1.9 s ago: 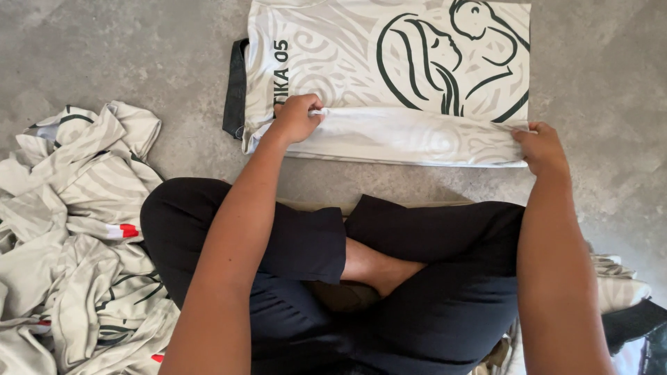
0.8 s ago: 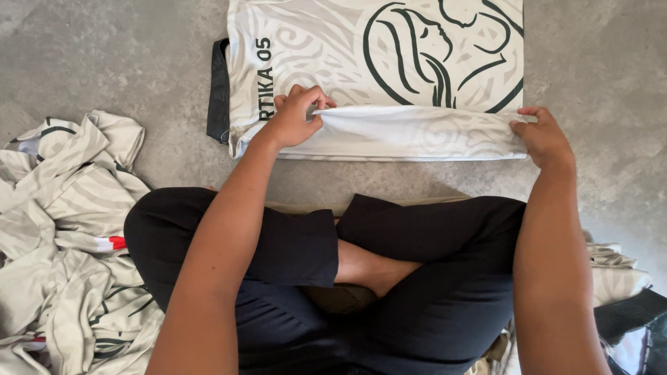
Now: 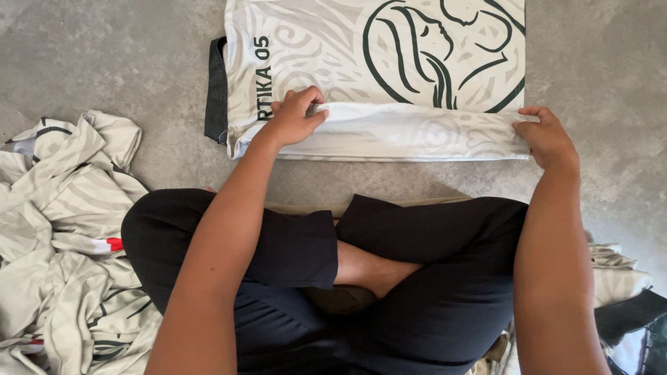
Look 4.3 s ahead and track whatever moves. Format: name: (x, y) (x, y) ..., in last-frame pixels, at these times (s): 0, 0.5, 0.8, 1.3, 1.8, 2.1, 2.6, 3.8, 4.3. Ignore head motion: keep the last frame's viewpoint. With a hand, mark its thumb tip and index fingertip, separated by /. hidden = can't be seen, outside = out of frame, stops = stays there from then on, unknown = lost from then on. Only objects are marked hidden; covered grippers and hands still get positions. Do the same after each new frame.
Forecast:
left hand: (324, 112)/(317, 113) (331, 106)/(328, 100) (317, 102)/(317, 85) (335, 161)/(326, 150) (323, 162)/(324, 166) (329, 153)/(323, 153) (330, 160)/(324, 161) (348, 166)/(356, 156) (342, 143)/(330, 105)
right hand: (516, 123)/(518, 114) (521, 123)/(523, 113) (517, 120)/(526, 112) (518, 132)/(529, 119) (520, 129)/(531, 117) (521, 127)/(531, 115) (530, 132)/(534, 114) (475, 140)/(485, 151) (453, 134)/(456, 132)

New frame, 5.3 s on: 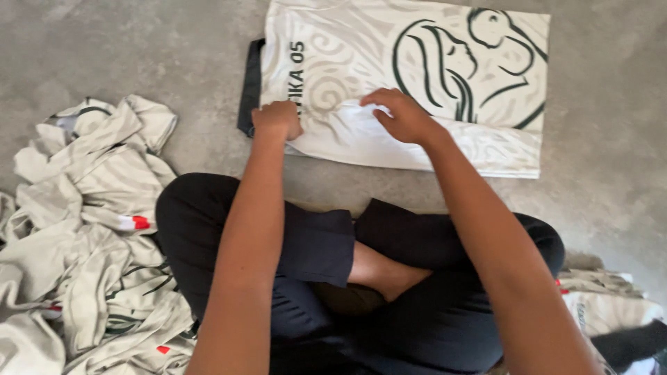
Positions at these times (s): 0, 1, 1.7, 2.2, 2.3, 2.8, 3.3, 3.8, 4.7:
left hand: (296, 125)/(290, 120) (303, 148)/(293, 138) (348, 163)/(343, 152) (349, 166)/(348, 154) (350, 164)/(349, 154) (375, 155)/(375, 140) (382, 158)/(381, 122) stops
right hand: (375, 111)/(362, 103) (391, 143)/(393, 140) (465, 154)/(463, 164) (494, 149)/(492, 150) (468, 155)/(468, 157) (466, 151)/(473, 150) (432, 162)/(442, 126) (512, 134)/(552, 130) (488, 133)/(485, 144)

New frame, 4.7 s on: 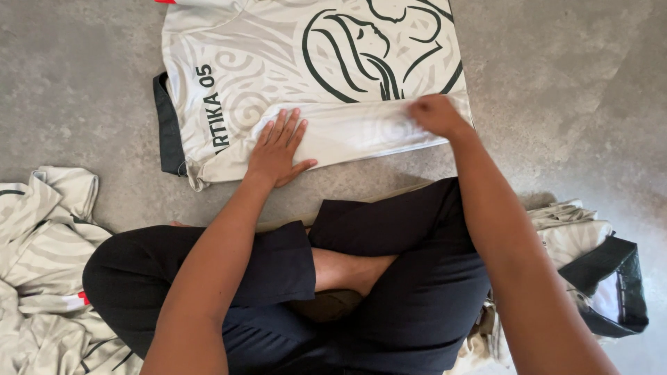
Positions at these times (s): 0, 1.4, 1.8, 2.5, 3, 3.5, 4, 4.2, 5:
cream long-sleeved printed shirt with dark collar: (321, 94) (320, 93) (321, 94) (321, 94) (321, 94) (324, 94) (324, 98) (323, 97) (317, 116)
left hand: (318, 162)/(305, 123) (320, 177)/(305, 122) stops
right hand: (410, 108)/(412, 118) (432, 101)/(440, 139) (390, 101)/(386, 120) (440, 87)/(431, 119) (418, 101)/(425, 132) (448, 107)/(467, 111) (458, 119)/(484, 116) (457, 125)/(478, 123) (461, 140)/(477, 138)

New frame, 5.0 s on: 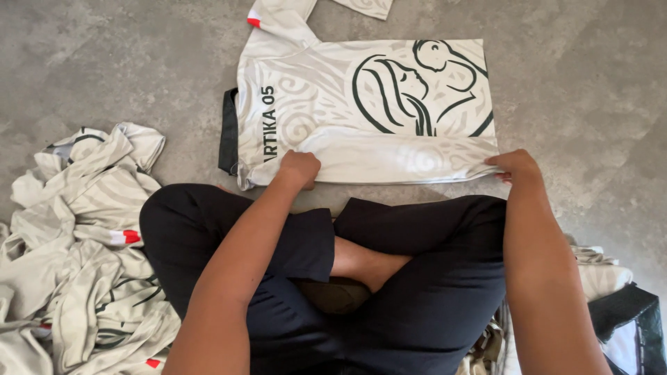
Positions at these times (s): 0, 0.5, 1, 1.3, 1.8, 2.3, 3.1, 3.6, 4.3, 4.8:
left hand: (306, 181)/(307, 178) (289, 168)/(276, 159) (275, 164)/(269, 155) (276, 159)/(270, 152) (271, 155)/(273, 151) (274, 152)/(275, 149) (321, 182)/(307, 174) (321, 191)/(320, 179) (321, 190)/(319, 185) (332, 174)/(316, 171)
right hand: (489, 164)/(504, 166) (483, 156)/(514, 156) (445, 139)/(452, 128) (424, 147)/(424, 135) (319, 134)/(309, 133) (324, 133)/(324, 124) (483, 163)/(485, 175) (490, 164)/(504, 170) (487, 169)/(506, 171) (493, 144)/(516, 144)

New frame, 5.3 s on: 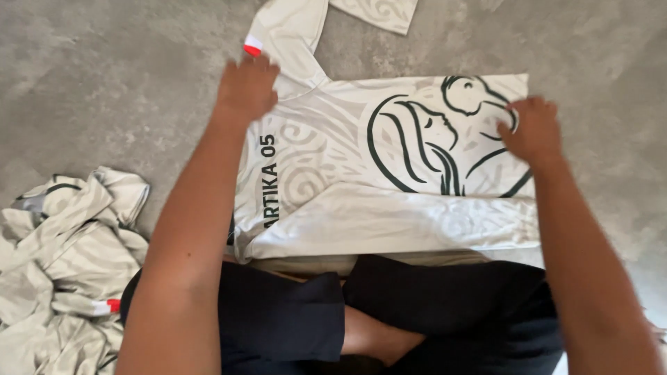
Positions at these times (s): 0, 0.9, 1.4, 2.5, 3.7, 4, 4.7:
cream long-sleeved printed shirt with dark collar: (380, 169) (379, 175) (377, 181) (377, 185) (376, 191) (375, 191) (377, 179)
left hand: (272, 91)/(272, 68) (270, 117)/(271, 117) (295, 175)/(286, 168) (322, 219)/(328, 223) (321, 182)/(312, 167) (346, 225)/(363, 206) (294, 181)/(297, 162)
right hand: (499, 123)/(510, 107) (512, 127)/(520, 122) (492, 174)/(508, 161) (356, 197)/(361, 170) (314, 270)/(304, 246) (392, 166)/(390, 164) (457, 191)/(454, 182)

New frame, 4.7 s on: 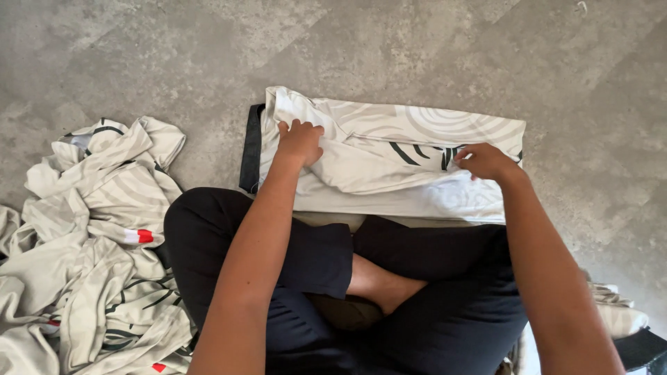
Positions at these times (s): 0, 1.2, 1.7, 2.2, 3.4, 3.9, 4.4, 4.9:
left hand: (318, 150)/(322, 135) (307, 128)/(308, 123) (291, 116)/(295, 112) (290, 101)/(295, 97) (291, 97)/(297, 97) (292, 96)/(297, 94) (351, 115)/(345, 93) (373, 144)/(356, 110)
right hand: (459, 166)/(456, 161) (503, 140)/(515, 133) (512, 140)/(506, 135) (519, 133)/(517, 121) (517, 124)/(515, 116) (514, 125)/(516, 118) (473, 120)/(488, 96) (434, 138)/(440, 114)

